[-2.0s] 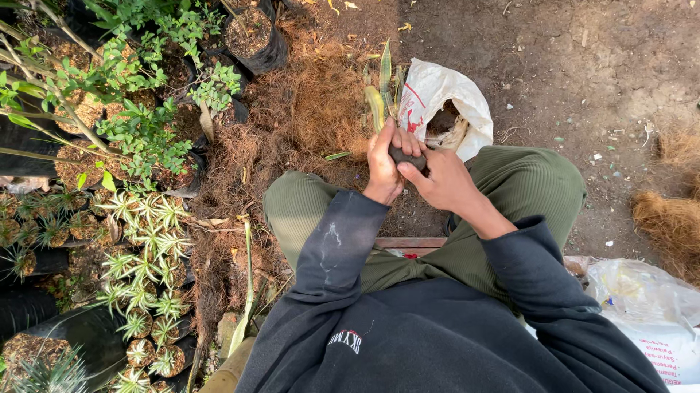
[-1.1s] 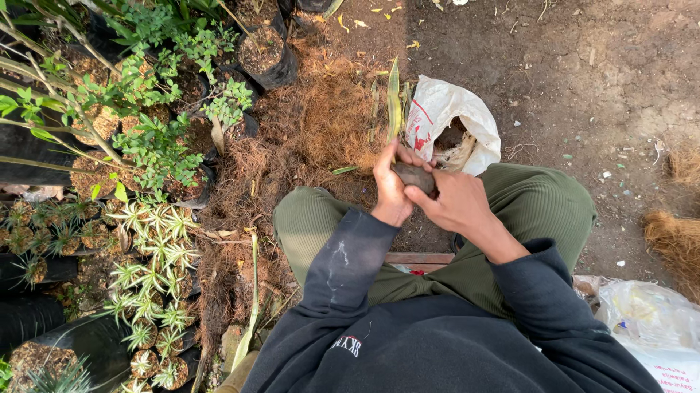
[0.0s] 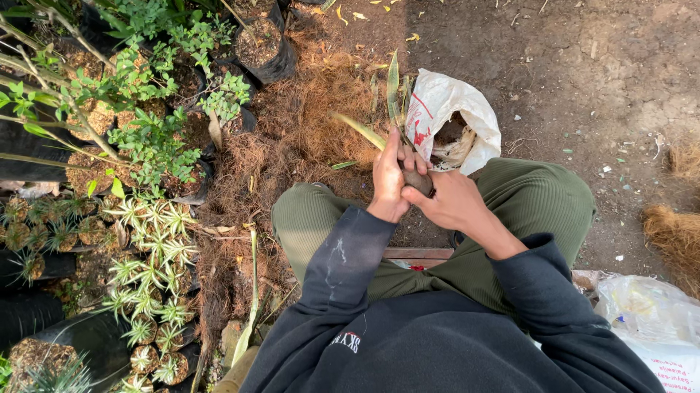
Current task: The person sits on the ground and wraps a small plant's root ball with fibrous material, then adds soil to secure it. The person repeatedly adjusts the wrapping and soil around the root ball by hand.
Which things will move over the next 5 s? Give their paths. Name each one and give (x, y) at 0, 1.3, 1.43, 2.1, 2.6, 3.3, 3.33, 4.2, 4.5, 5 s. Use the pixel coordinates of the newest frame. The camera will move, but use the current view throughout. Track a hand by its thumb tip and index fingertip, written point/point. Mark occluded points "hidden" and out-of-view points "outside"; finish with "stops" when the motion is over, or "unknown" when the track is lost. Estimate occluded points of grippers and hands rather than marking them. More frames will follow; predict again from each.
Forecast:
snake plant with soil root ball: (417, 180) (413, 167) (412, 174) (415, 166) (414, 167) (417, 178) (417, 178) (416, 172) stops
left hand: (393, 130)/(399, 155) (396, 132)/(406, 148) (402, 131)/(406, 151) (397, 136)/(411, 149) (393, 131)/(407, 147) (402, 135)/(408, 163) (401, 133)/(408, 162) (399, 151)/(427, 152) (389, 153)/(418, 158) (393, 153)/(425, 148)
right hand: (402, 196)/(428, 190) (406, 194)/(434, 181) (406, 193)/(432, 188) (409, 187)/(434, 185) (407, 193)/(433, 188) (406, 194)/(432, 193) (406, 194)/(433, 194) (412, 191)/(417, 164) (411, 190)/(419, 170) (410, 193)/(419, 161)

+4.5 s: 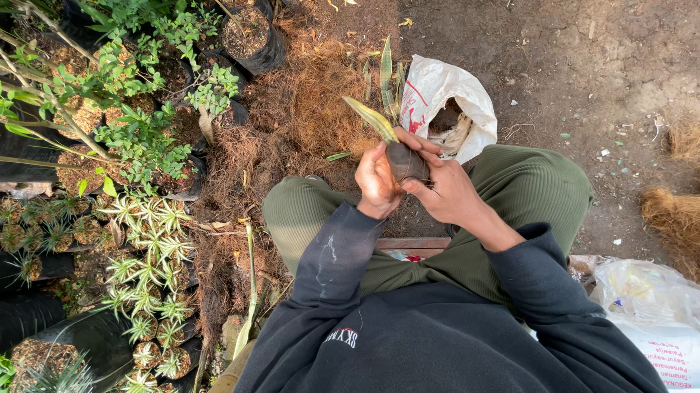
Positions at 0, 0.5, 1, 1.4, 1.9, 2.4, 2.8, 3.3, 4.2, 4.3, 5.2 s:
left hand: (381, 145)/(411, 149) (385, 146)/(418, 139) (388, 141)/(403, 146) (398, 144)/(411, 137) (396, 132)/(429, 121) (366, 115)/(393, 134) (392, 120)/(403, 141) (387, 121)/(397, 136) (381, 123)/(392, 137) stops
right hand: (404, 183)/(413, 161) (404, 186)/(413, 153) (394, 187)/(420, 175) (396, 188)/(415, 164) (405, 184)/(422, 178) (390, 186)/(416, 155) (397, 176)/(416, 154) (407, 171)/(419, 166) (403, 176)/(418, 160) (402, 174)/(416, 157) (399, 176)/(419, 170)

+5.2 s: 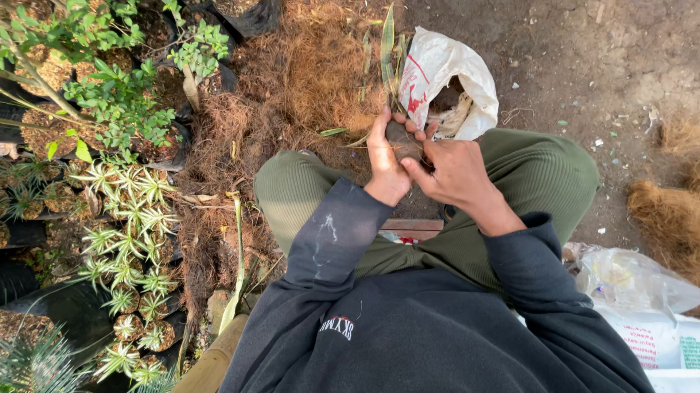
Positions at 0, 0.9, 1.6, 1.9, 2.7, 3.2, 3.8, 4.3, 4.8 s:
snake plant with soil root ball: (404, 142) (406, 140) (411, 140) (410, 144) (403, 144) (407, 144) (409, 139) (408, 140) (423, 138)
left hand: (386, 106)/(398, 121) (392, 104)/(404, 120) (396, 105)/(407, 121) (402, 108)/(408, 124) (398, 111)/(401, 125) (398, 111)/(404, 123) (400, 108)/(408, 122) (393, 104)/(403, 118) (408, 102)/(428, 114)
right hand: (407, 160)/(427, 154) (407, 166)/(429, 149) (410, 162)/(432, 156) (412, 169)/(438, 162) (425, 168)/(441, 159) (421, 166)/(435, 157) (420, 160)/(436, 155) (415, 158)/(434, 152) (421, 165)/(447, 155)

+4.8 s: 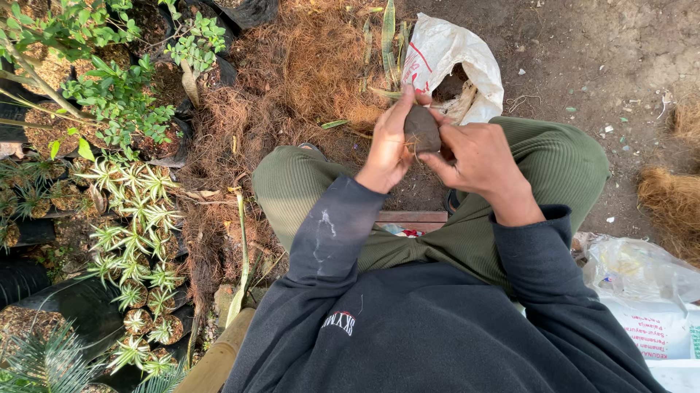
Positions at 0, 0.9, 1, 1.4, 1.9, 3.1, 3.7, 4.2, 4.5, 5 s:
snake plant with soil root ball: (421, 129) (411, 139) (410, 140) (407, 138) (411, 134) (407, 135) (411, 135) stops
left hand: (405, 92)/(426, 103) (405, 93)/(415, 113) (402, 93)/(413, 112) (400, 94)/(408, 112) (395, 92)/(408, 107) (395, 89)/(402, 108) (395, 89)/(404, 112) (399, 90)/(412, 111) (400, 93)/(414, 112) (407, 99)/(424, 112)
right hand: (419, 157)/(446, 146) (425, 164)/(438, 149) (426, 164)/(440, 150) (430, 155)/(440, 149) (416, 156)/(433, 140) (410, 157)/(432, 139) (418, 150)/(432, 141) (422, 139)/(429, 138) (422, 135)/(433, 142) (426, 134)/(441, 146)

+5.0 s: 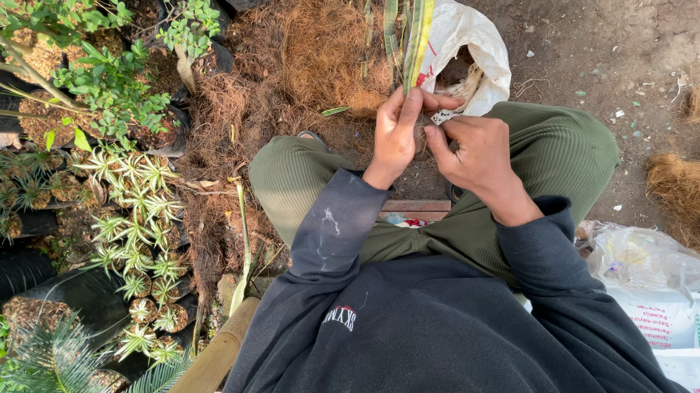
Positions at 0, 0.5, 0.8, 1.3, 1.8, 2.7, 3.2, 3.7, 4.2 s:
left hand: (413, 90)/(431, 104) (418, 92)/(430, 88) (413, 91)/(415, 79) (409, 86)/(435, 71) (390, 103)/(440, 72) (412, 106)/(447, 84) (424, 115)/(442, 93) (418, 126)/(439, 95) (427, 103)/(431, 87)
right hand: (432, 127)/(448, 140) (436, 129)/(445, 136) (430, 134)/(440, 131) (415, 153)/(444, 133) (413, 158)/(438, 120) (419, 160)/(438, 125) (416, 162)/(437, 121) (415, 164)/(439, 130) (411, 160)/(441, 130)

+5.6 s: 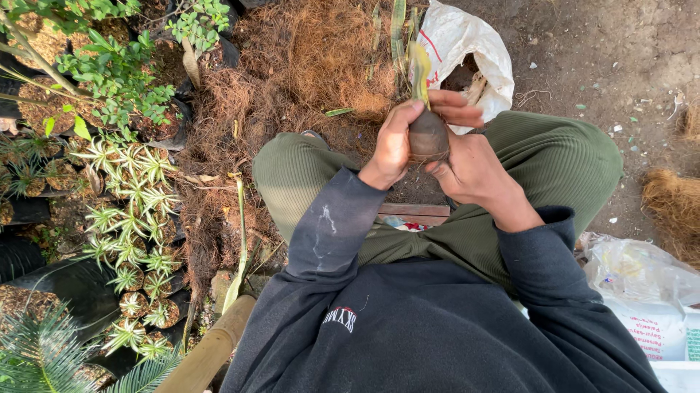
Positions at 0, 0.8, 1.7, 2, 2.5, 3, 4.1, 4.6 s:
snake plant with soil root ball: (428, 135) (424, 126) (425, 124) (434, 121) (425, 128) (430, 120) (420, 124) (415, 109)
left hand: (418, 104)/(460, 103) (415, 80)/(433, 109) (420, 80)/(433, 108) (429, 84)/(456, 94) (423, 86)/(434, 107) (417, 81)/(450, 81) (424, 89)/(432, 82) (419, 77)/(421, 97)
right hand: (420, 160)/(428, 144) (423, 147)/(433, 139) (414, 151)/(444, 163) (420, 143)/(442, 147) (418, 149)/(430, 173) (426, 142)/(439, 147) (607, 65)/(548, 81) (482, 70)/(478, 75)

